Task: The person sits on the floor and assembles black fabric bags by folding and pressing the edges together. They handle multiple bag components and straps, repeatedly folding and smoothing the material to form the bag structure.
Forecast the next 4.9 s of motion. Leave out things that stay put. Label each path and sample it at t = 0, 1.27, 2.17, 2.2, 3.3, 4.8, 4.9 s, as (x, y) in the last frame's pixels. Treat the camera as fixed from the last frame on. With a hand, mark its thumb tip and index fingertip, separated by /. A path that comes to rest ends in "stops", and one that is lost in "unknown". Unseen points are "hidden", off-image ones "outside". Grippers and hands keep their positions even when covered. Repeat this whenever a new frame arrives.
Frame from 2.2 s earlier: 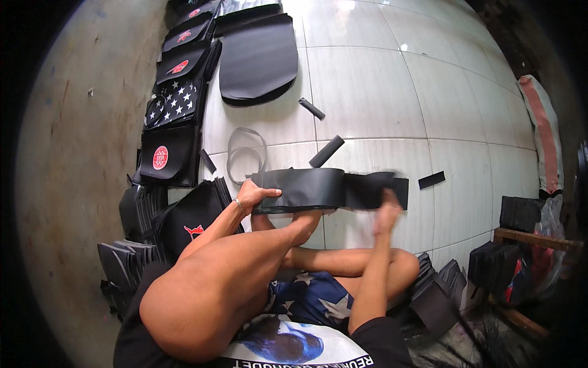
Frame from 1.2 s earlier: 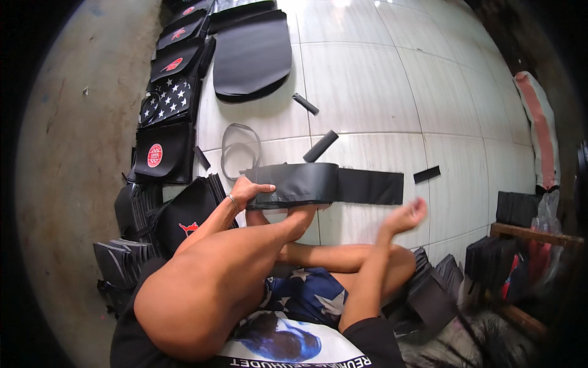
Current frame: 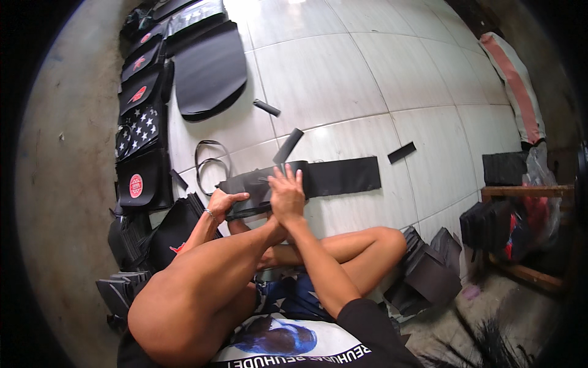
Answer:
right hand: (271, 183)/(269, 176) (309, 182)/(321, 169) (272, 192)/(278, 176) (273, 191)/(277, 177) (371, 186)/(368, 183) (356, 176)/(351, 174) (403, 200)/(402, 197)

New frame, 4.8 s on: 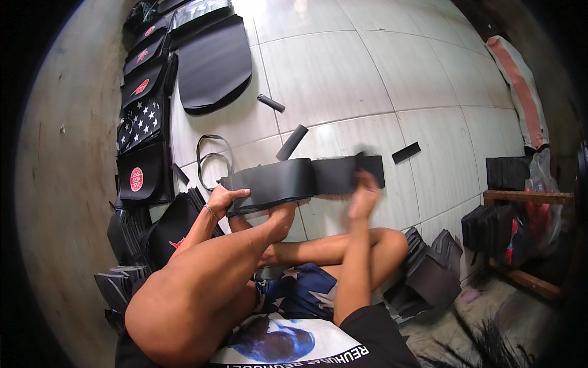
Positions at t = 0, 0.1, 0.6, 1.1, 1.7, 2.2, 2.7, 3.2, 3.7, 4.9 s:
right hand: (361, 175)/(355, 173) (406, 201)/(406, 198) (271, 187)/(272, 177) (292, 173)/(304, 163) (393, 200)/(394, 199) (282, 187)/(283, 177) (271, 187)/(279, 170) (387, 191)/(390, 188) (262, 188)/(269, 176) (260, 185)/(265, 175)

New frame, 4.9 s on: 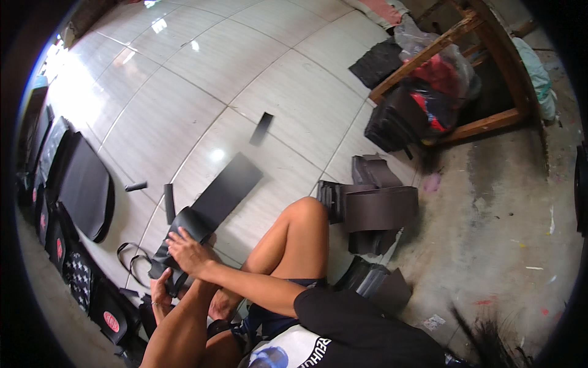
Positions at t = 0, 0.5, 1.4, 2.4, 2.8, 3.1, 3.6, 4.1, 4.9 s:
left hand: (170, 269)/(168, 262) (172, 266)/(170, 258) (177, 257)/(175, 253) (173, 262)/(171, 256) stops
right hand: (174, 252)/(173, 241) (196, 209)/(199, 197) (179, 250)/(173, 223) (183, 242)/(178, 232) (219, 193)/(223, 187) (180, 254)/(174, 241) (281, 169)/(283, 164) (189, 236)/(181, 227) (198, 216)/(197, 212)

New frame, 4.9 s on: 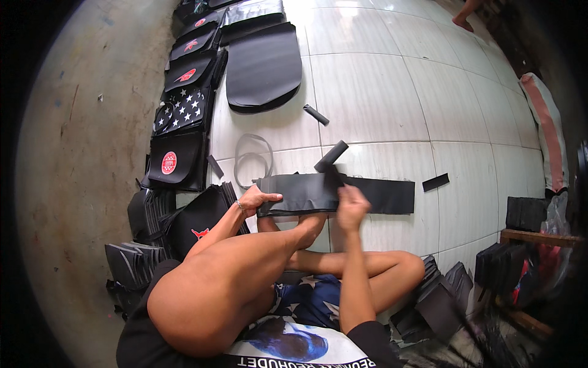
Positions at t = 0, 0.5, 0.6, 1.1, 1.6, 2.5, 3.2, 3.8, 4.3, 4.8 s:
right hand: (341, 189)/(342, 185) (294, 200)/(311, 178) (298, 197)/(307, 180) (402, 207)/(406, 205) (354, 195)/(359, 185) (414, 220)/(417, 220) (408, 215)/(412, 211) (326, 192)/(329, 182) (295, 198)/(318, 176) (383, 204)/(393, 202)

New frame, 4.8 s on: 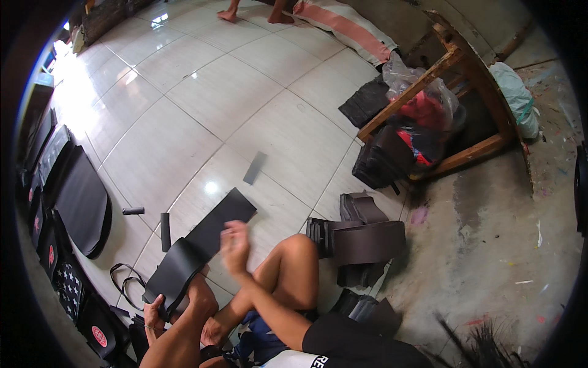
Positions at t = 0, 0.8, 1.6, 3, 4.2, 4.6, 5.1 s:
right hand: (225, 231)/(230, 221) (209, 234)/(215, 222) (175, 275)/(175, 252) (230, 222)/(234, 211) (208, 241)/(203, 239) (176, 276)/(171, 253) (179, 278)/(173, 262)

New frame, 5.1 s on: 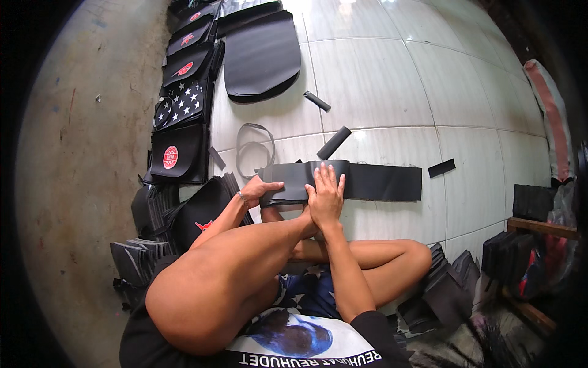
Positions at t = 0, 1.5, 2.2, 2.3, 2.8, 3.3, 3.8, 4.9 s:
right hand: (309, 186)/(317, 170) (315, 186)/(327, 171) (315, 187)/(327, 172) (317, 184)/(324, 172) (370, 189)/(372, 185) (344, 182)/(340, 178) (314, 187)/(326, 171) (395, 198)/(398, 193)

